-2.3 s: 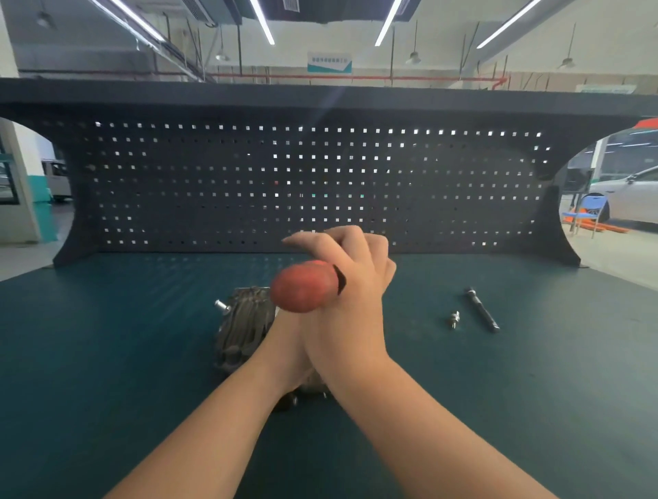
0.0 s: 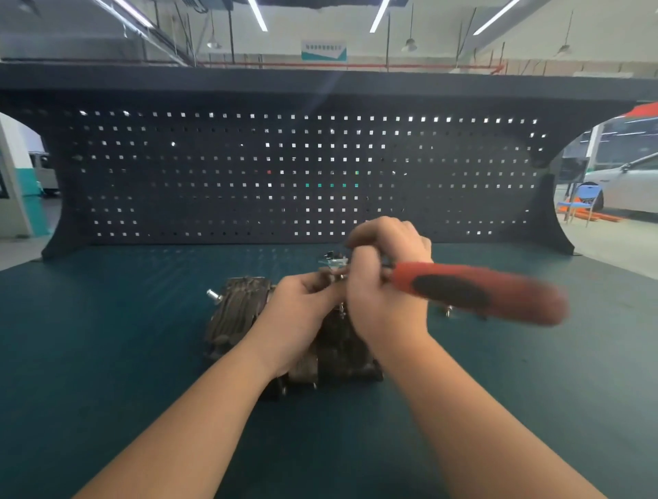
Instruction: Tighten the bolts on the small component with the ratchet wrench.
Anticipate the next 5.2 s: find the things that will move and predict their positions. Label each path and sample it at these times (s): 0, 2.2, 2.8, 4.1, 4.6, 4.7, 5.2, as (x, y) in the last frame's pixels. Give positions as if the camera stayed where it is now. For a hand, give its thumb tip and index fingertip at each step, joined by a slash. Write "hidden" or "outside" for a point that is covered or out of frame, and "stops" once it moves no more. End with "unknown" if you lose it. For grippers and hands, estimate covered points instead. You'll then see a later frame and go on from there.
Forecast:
red-handled ratchet wrench: (403, 277) (431, 281) (394, 269) (242, 344) (252, 324) (248, 324) (444, 222)
right hand: (363, 247)/(344, 252) (373, 243)/(374, 233) (395, 241)/(392, 260) (255, 324)/(246, 321) (251, 323)/(276, 327) (247, 329)/(274, 320) (417, 204)/(398, 229)

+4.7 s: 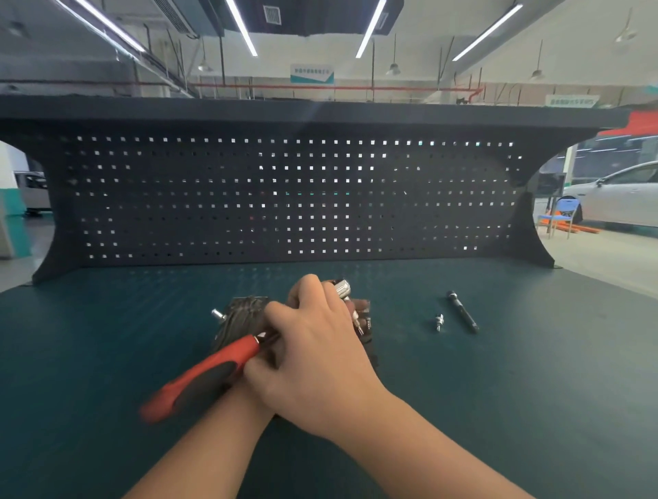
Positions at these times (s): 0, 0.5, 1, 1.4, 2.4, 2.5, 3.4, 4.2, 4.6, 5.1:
red-handled ratchet wrench: (253, 345) (429, 247) (433, 285) (435, 284) (382, 320) (375, 325) (438, 281) (416, 304) (469, 292) (465, 285)
right hand: (252, 350)/(277, 340) (405, 232)/(389, 253) (400, 254)/(408, 287) (405, 263)/(411, 289) unknown

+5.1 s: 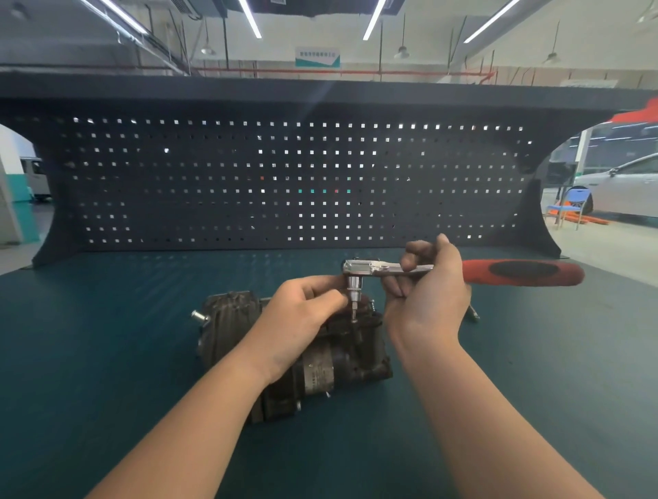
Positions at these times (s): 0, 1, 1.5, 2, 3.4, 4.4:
red-handled ratchet wrench: (463, 272) (359, 288) (453, 263) (377, 297) (428, 281) (378, 308)
dark metal compressor assembly: (293, 352) (271, 350) (291, 348) (276, 349) (290, 349) (272, 349)
left hand: (349, 298)/(370, 288) (349, 306)/(343, 335) (366, 286)/(376, 296) (366, 296)/(356, 330) (360, 284)/(362, 312) (367, 282)/(360, 329)
right hand: (433, 235)/(415, 248) (343, 232)/(336, 262) (432, 225)/(416, 249) (358, 238)/(344, 278) (405, 223)/(375, 261) (349, 245)/(349, 289)

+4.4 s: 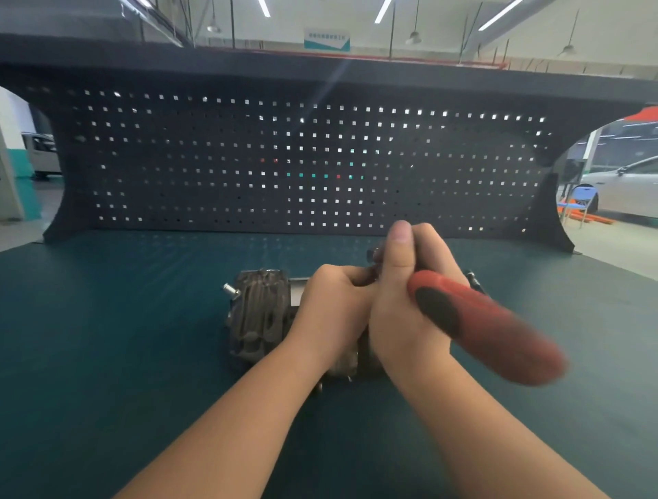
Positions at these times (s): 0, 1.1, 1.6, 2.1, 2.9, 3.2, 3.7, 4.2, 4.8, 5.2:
red-handled ratchet wrench: (424, 288) (491, 250) (419, 270) (429, 283) (504, 259) (441, 271) (529, 273) (480, 268) stops
dark metal compressor assembly: (306, 327) (325, 329) (322, 327) (318, 324) (325, 326) (309, 323) (324, 323) stops
left hand: (405, 263)/(395, 310) (396, 277)/(398, 281) unknown
right hand: (400, 222)/(390, 269) (463, 210)/(448, 234) (393, 226)/(386, 254) (397, 216)/(402, 269) (474, 210)/(456, 253) (427, 222)/(409, 270) (507, 240)/(505, 250) (441, 235)/(443, 247) stops

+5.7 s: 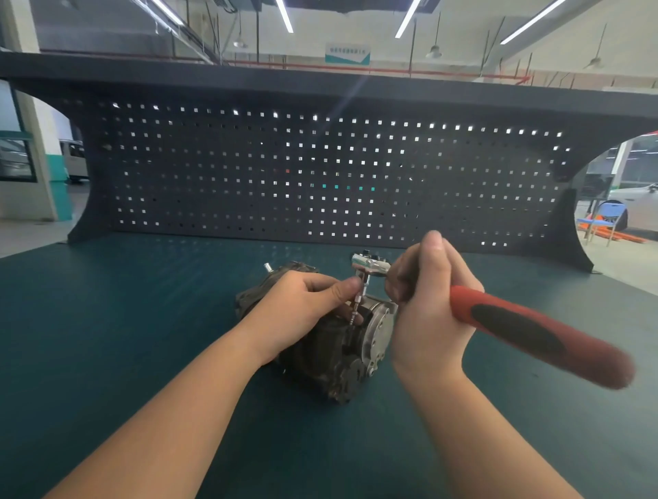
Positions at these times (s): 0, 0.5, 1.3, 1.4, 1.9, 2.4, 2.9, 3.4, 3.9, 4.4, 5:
red-handled ratchet wrench: (461, 301) (489, 277) (479, 291) (478, 291) (480, 281) (477, 290) (480, 279) (472, 291) (425, 290) (457, 303) (406, 329)
left hand: (370, 279)/(367, 305) (346, 258)/(356, 310) (366, 288)/(368, 300) (367, 287)/(368, 300) (357, 307)/(361, 296) (351, 309)/(357, 298) (354, 312)/(358, 293) (347, 314)/(371, 307) (374, 299)/(378, 297) (380, 277)/(380, 298) (378, 284)/(372, 304)
right hand: (430, 239)/(406, 286) (448, 233)/(445, 259) (446, 248)/(439, 266) (444, 249)/(437, 267) (444, 232)/(432, 263) (442, 237)/(428, 274) (436, 231)/(434, 261) (437, 239)/(422, 278) (403, 241)/(394, 270) (419, 252)/(411, 258) (384, 266)/(381, 241)

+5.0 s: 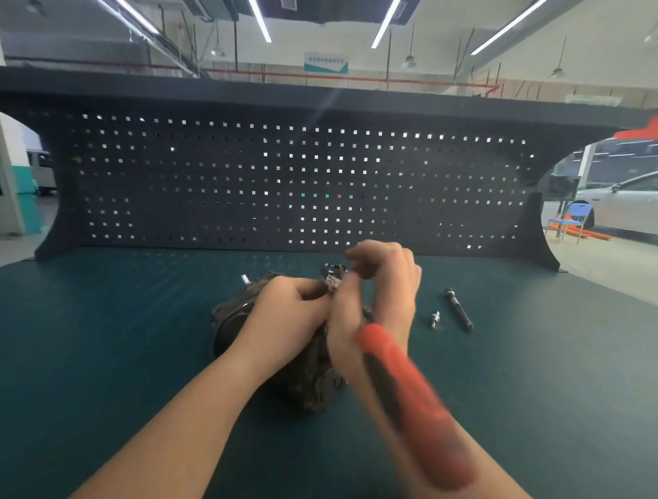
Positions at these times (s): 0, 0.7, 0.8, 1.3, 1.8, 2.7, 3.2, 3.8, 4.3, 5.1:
red-handled ratchet wrench: (372, 337) (388, 326) (426, 318) (351, 311) (438, 297) (388, 318) (429, 296) (435, 296) (374, 308) (385, 310)
left hand: (347, 294)/(345, 313) (351, 295)/(342, 316) (356, 289)/(341, 324) (331, 289)/(337, 308) (349, 293)/(340, 318) (347, 293)/(344, 308) (346, 289)/(343, 314) (348, 288)/(356, 305) (342, 296)/(347, 313) (346, 296)/(352, 308)
right hand: (350, 277)/(346, 254) (366, 281)/(347, 266) (390, 276)/(375, 275) (335, 260)/(320, 233) (398, 273)/(394, 244) (364, 269)/(351, 222) (390, 268)/(381, 251) (396, 269)/(386, 262) (362, 265)/(346, 229) (364, 267)/(349, 242)

